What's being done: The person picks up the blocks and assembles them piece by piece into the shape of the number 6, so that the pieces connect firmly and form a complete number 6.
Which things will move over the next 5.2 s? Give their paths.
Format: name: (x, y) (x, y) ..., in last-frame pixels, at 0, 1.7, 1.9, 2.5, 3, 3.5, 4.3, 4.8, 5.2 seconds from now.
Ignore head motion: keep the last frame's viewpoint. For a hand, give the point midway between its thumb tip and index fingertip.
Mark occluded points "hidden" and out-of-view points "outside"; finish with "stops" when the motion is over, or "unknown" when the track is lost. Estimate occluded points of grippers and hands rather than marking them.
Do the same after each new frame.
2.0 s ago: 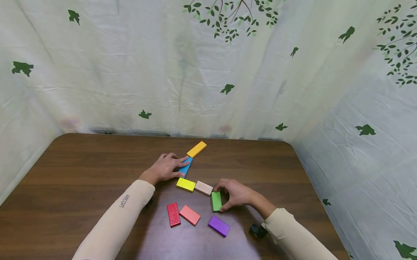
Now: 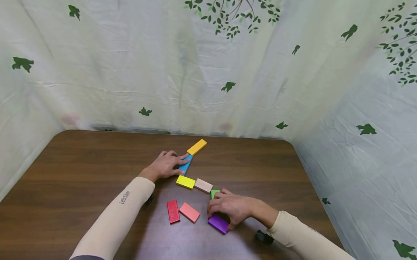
purple block: (218, 225) (204, 214) stops
right hand: (211, 225) (198, 215) (198, 215) (186, 209) (176, 210) (175, 210) (176, 208) (177, 208) (175, 205)

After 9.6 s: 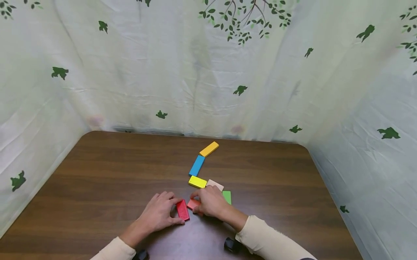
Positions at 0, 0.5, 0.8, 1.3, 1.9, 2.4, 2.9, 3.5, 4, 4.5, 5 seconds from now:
red block: (183, 211) (181, 208) (179, 202) (177, 193) (180, 187) (183, 183) stops
left hand: (177, 212) (174, 209) (172, 202) (170, 192) (173, 186) (176, 184) (177, 182) (178, 181) (179, 181) (179, 180) (184, 178)

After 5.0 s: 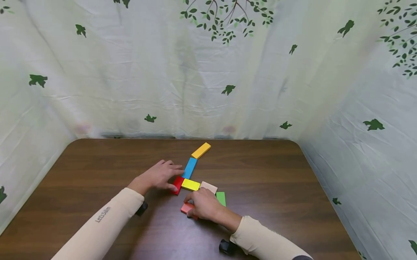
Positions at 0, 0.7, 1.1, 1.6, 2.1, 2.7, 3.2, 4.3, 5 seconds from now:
salmon pink block: (188, 209) (188, 209) (188, 209) (188, 209) (188, 209) (189, 210) (189, 211) (180, 210) (174, 207)
right hand: (179, 209) (179, 208) (179, 208) (179, 209) (179, 209) (180, 211) (183, 212) (172, 211) (167, 207)

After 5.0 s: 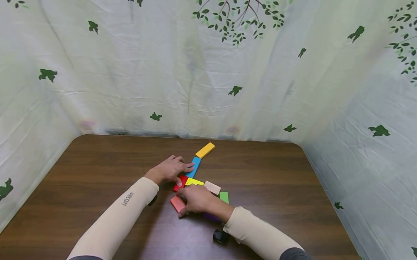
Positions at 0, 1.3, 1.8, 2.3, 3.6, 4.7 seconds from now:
right hand: (171, 205) (167, 203) (167, 203) (167, 203) (178, 200) (205, 214)

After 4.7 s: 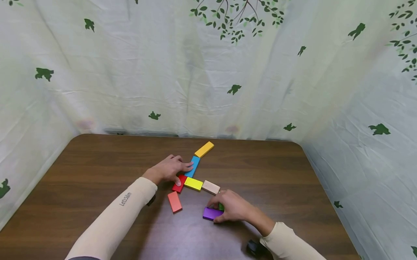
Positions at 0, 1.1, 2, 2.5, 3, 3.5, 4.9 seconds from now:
purple block: (212, 214) (205, 215) (193, 215) (188, 218) (185, 218) stops
right hand: (204, 214) (197, 215) (186, 216) (181, 218) (178, 218) (176, 218) (207, 198)

